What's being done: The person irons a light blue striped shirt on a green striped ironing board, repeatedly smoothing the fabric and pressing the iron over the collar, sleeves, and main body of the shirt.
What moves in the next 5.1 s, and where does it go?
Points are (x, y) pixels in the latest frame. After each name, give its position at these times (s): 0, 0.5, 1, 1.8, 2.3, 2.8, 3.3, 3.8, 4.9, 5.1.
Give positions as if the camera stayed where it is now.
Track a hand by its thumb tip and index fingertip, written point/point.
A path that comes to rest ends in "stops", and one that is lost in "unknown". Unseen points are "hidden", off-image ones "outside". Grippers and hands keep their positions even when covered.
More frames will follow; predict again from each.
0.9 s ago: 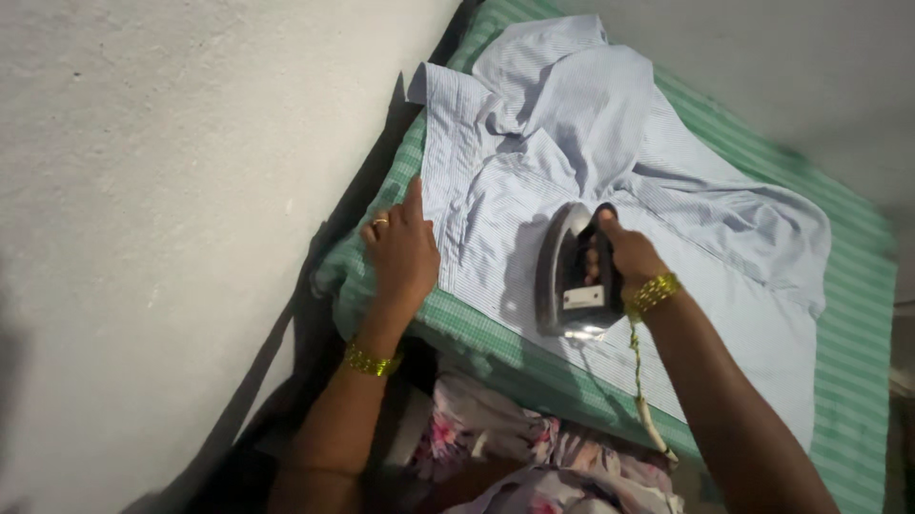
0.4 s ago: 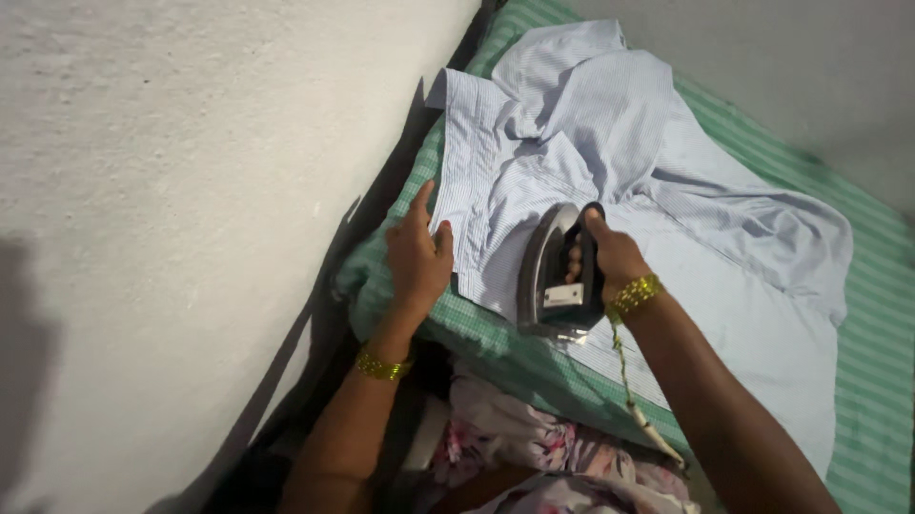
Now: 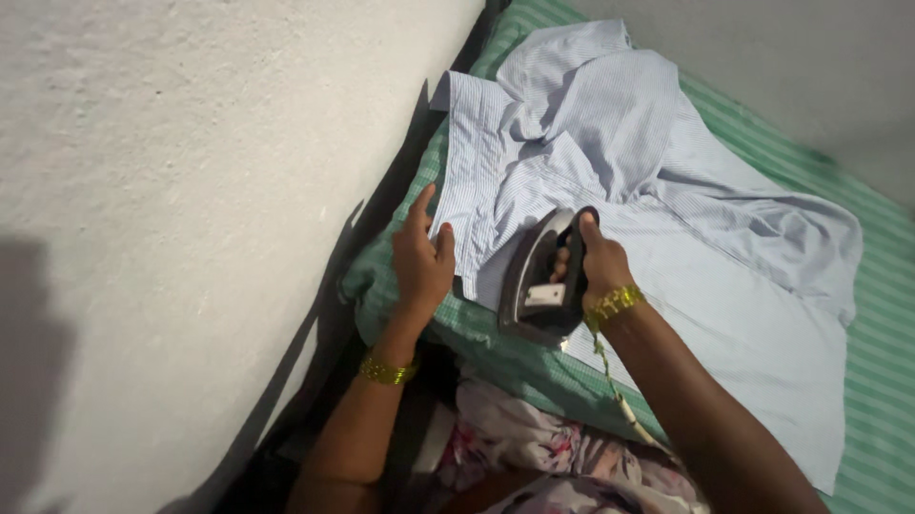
black and silver clothes iron: (546, 280) (527, 272) (533, 252) (611, 321) (761, 390) (727, 378) (679, 337) (629, 305) (710, 331) (766, 361)
left hand: (447, 224)/(428, 184) (446, 226)/(437, 192) (438, 230)/(446, 213) (424, 237)/(436, 224) (431, 258)/(441, 243) (601, 258)/(611, 229) (571, 219)/(578, 190) (569, 207)/(576, 181) (572, 223)/(572, 187) (572, 224)/(572, 188)
right hand: (585, 217)/(569, 240) (569, 208)/(551, 233) (550, 182)/(539, 215) (616, 262)/(607, 292) (795, 338)/(779, 373) (727, 344)/(736, 347) (677, 309)/(683, 307) (627, 257)/(634, 280) (729, 275)/(724, 311) (797, 306)/(787, 344)

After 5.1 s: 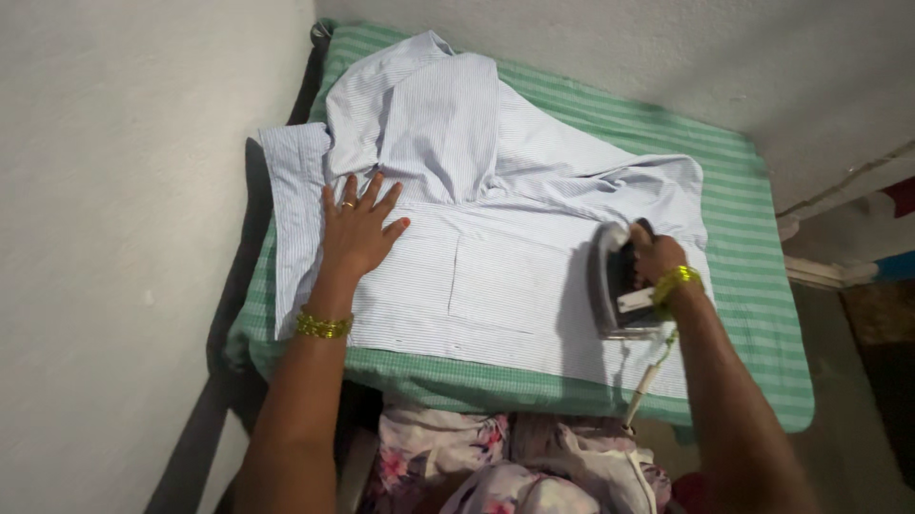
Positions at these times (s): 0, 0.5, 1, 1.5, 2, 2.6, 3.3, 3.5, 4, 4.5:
black and silver clothes iron: (626, 283) (706, 311) (676, 342) (661, 286) (585, 273) (531, 259) (560, 285) (624, 292) (705, 326) (724, 369)
left hand: (407, 220)/(397, 185) (410, 223)/(402, 186) (412, 221)/(403, 183) (446, 266)/(444, 212) (443, 257)/(432, 202) (434, 238)/(427, 199) (430, 238)/(430, 201) stops
right hand: (632, 226)/(639, 261) (725, 256)/(725, 290) (676, 299)/(684, 315) (661, 236)/(671, 266) (583, 228)/(595, 256) (519, 212)/(533, 241) (552, 234)/(565, 262) (629, 238)/(635, 270) (719, 276)/(722, 311) (736, 315)/(739, 350)

